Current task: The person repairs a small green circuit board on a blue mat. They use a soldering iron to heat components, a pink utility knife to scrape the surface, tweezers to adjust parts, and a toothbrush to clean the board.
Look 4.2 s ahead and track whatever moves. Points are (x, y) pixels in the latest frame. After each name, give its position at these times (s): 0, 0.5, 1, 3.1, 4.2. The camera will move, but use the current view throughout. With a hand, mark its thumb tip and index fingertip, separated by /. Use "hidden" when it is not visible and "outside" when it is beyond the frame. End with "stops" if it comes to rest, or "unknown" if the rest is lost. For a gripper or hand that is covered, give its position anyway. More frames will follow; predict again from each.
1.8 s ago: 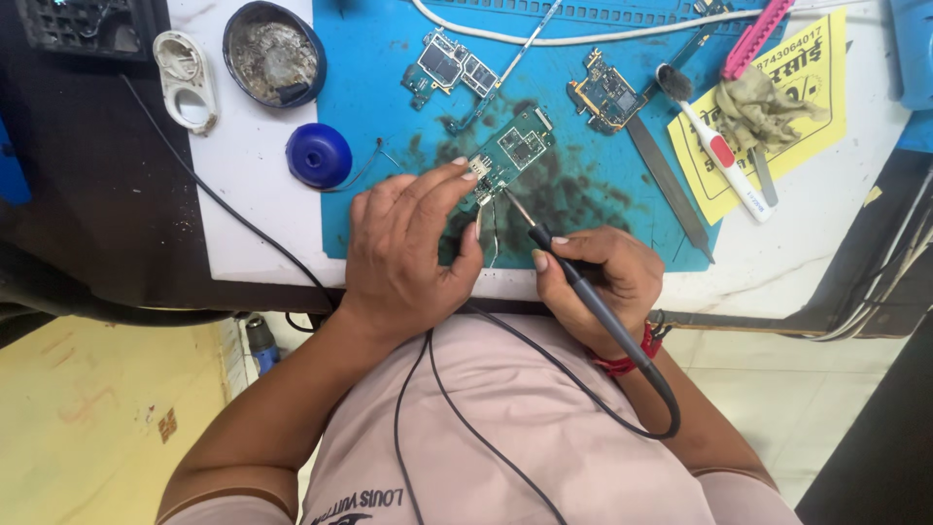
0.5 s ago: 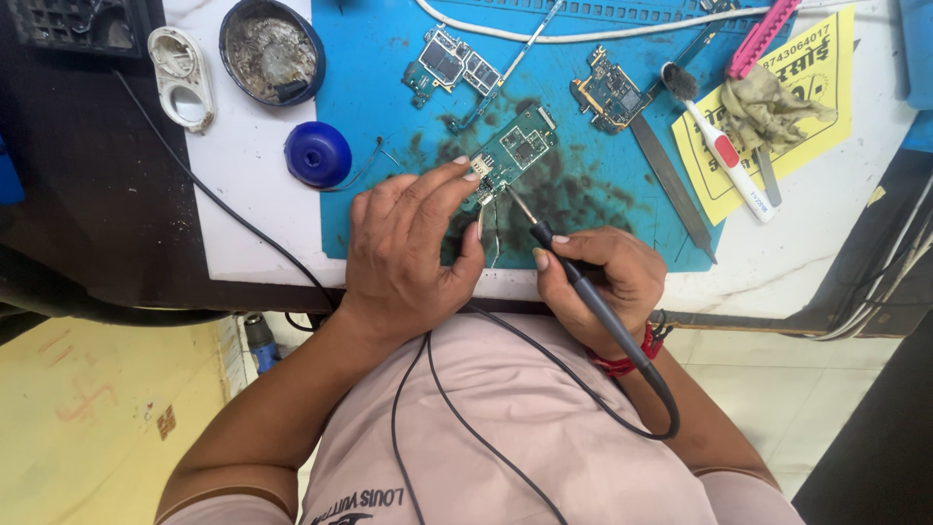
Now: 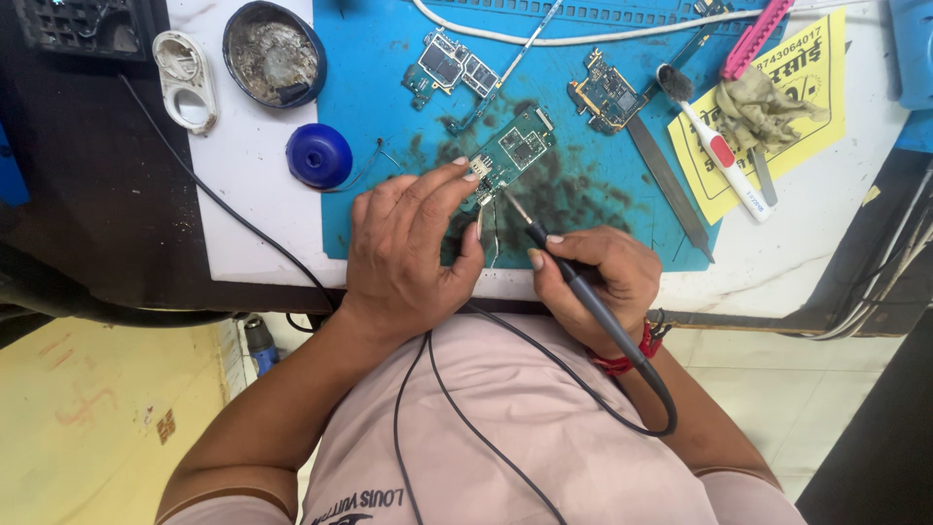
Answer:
black soldering iron: (582, 292) (581, 288) (591, 269) hidden hidden
pink utility knife: (758, 34) (758, 34) (758, 34) (758, 34) (503, 250)
left hand: (470, 228)/(469, 174) (470, 228)/(469, 175) (473, 217)/(471, 160) (413, 279)/(406, 266) (473, 212)/(487, 178)
right hand: (538, 252)/(559, 246) (536, 249)/(556, 240) (553, 229)/(573, 223) (170, 108)/(143, 40) (489, 232)/(483, 206)

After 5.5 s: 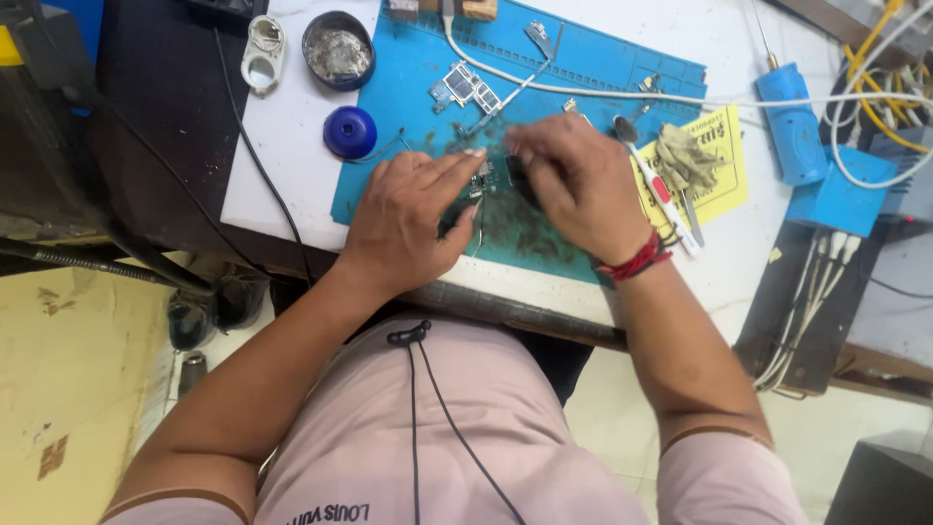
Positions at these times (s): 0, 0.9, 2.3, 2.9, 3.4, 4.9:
pink utility knife: hidden hidden hidden (592, 170) (589, 200) (578, 206)
left hand: (469, 213)/(481, 150) (468, 226)/(483, 165) stops
right hand: (528, 154)/(513, 135) (514, 199)/(510, 186) (536, 177)/(528, 163) (608, 153)/(612, 113) (538, 185)/(543, 163) (527, 211)/(518, 197)

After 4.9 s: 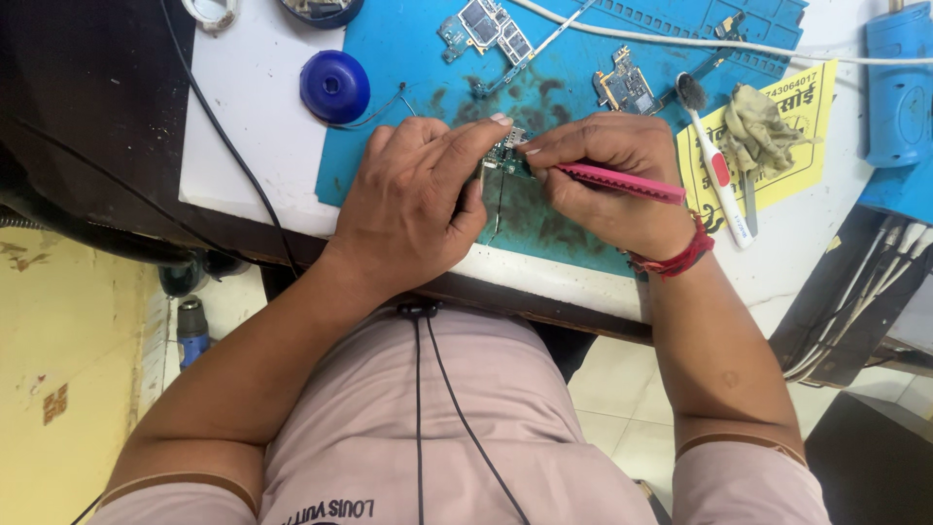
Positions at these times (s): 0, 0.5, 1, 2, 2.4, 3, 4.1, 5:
pink utility knife: (612, 179) (610, 181) (608, 181) (608, 180) (608, 179) (606, 177) (627, 295) (572, 272)
left hand: (470, 186)/(500, 118) (471, 186)/(500, 118) (471, 185)/(499, 117) (469, 182)/(497, 117) (470, 183)/(498, 118) (470, 183)/(498, 118) (492, 216)/(500, 151) (508, 229)/(498, 147)
right hand: (549, 175)/(539, 159) (549, 176)/(537, 161) (546, 174)/(534, 158) (547, 173)/(534, 158) (545, 174)/(533, 159) (546, 173)/(533, 158) (590, 234)/(596, 224) (548, 233)/(561, 217)

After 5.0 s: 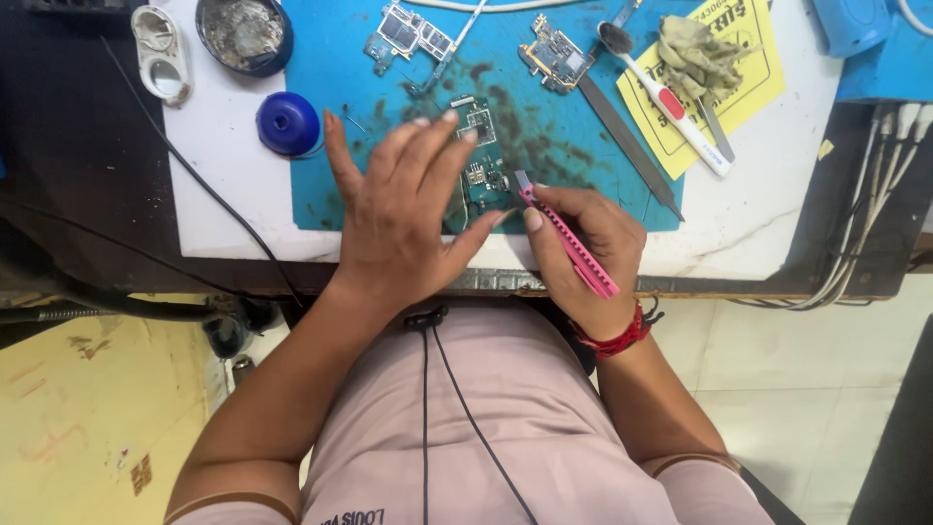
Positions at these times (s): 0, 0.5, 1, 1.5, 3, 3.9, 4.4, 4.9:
pink utility knife: (570, 244) (564, 233) (560, 233) (561, 234) (563, 233) (573, 89) stops
metal tweezers: (716, 128) (716, 128) (716, 128) (716, 128) (716, 128) (718, 109) (837, 85) (588, 244)
crumpled dirty rag: (700, 60) (700, 60) (700, 60) (700, 60) (700, 60) (700, 60) (746, 98) (529, 194)
left hand: (499, 218)/(467, 143) (488, 225)/(483, 192) (486, 224)/(483, 194) (484, 225)/(482, 192) (486, 224)/(483, 194) (487, 218)/(484, 183) (489, 215)/(486, 180) (502, 214)/(516, 190)
right hand: (537, 212)/(546, 193) (525, 210)/(529, 195) (522, 212)/(525, 196) (522, 211)/(526, 195) (524, 213)/(528, 197) (718, 131)/(731, 120) (899, 101)/(847, 141) (621, 253)/(626, 230)

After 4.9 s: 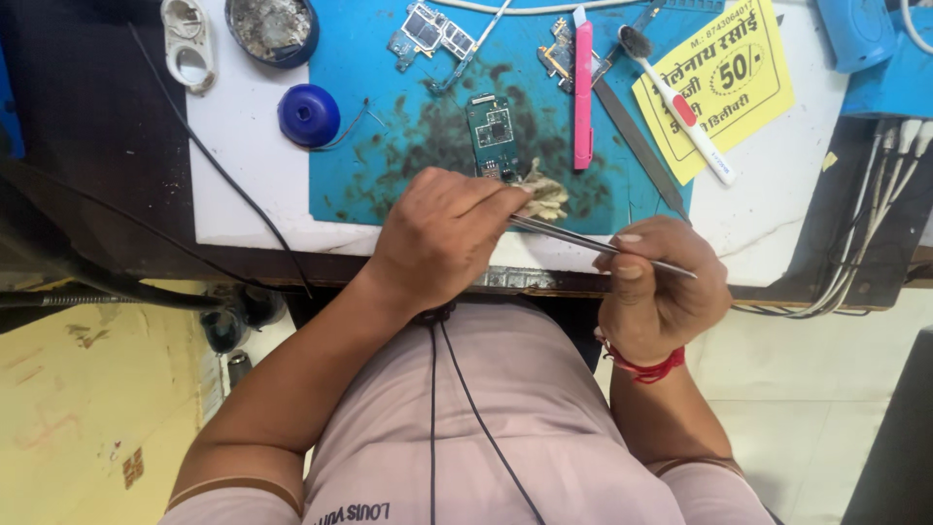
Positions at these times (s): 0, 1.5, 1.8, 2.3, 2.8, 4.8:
metal tweezers: (598, 245) (637, 87) (584, 229) (586, 254) (633, 218) (585, 205)
crumpled dirty rag: (541, 194) (687, 24) stops
left hand: (510, 215)/(526, 191) (380, 38)/outside (479, 177)/(460, 116) (503, 251)/(508, 229) (478, 236)/(467, 222) unknown
right hand: (629, 255)/(633, 234) (568, 143)/(601, 94) (570, 203)/(547, 169) (556, 254)/(552, 237) (591, 218)/(595, 203) (543, 186)/(557, 175)

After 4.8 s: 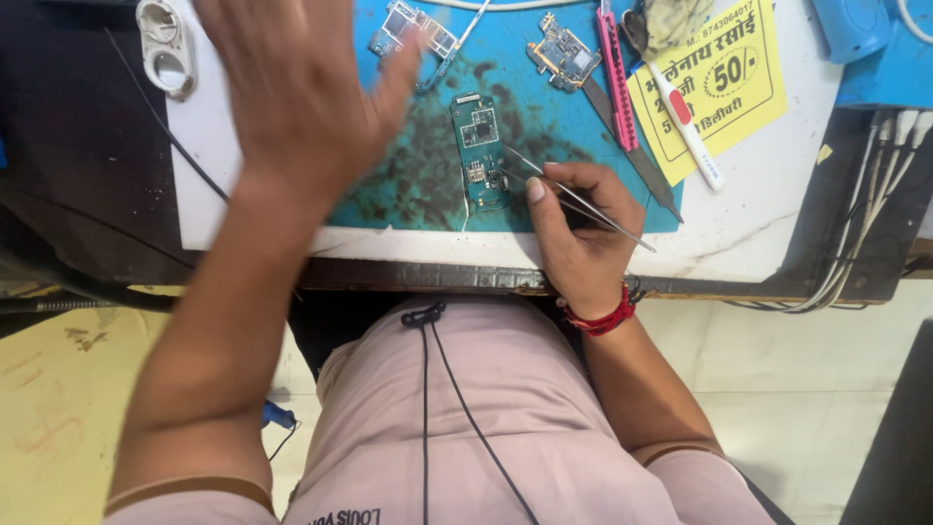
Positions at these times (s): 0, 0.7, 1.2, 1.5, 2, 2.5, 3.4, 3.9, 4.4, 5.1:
metal tweezers: (577, 201) (581, 198) (578, 209) (578, 222) (583, 227) (580, 226) stops
right hand: (535, 183)/(549, 172) (542, 176)/(550, 164) (530, 184)/(544, 171) (527, 197)/(542, 184) (531, 200)/(544, 188) (528, 200)/(543, 188) stops

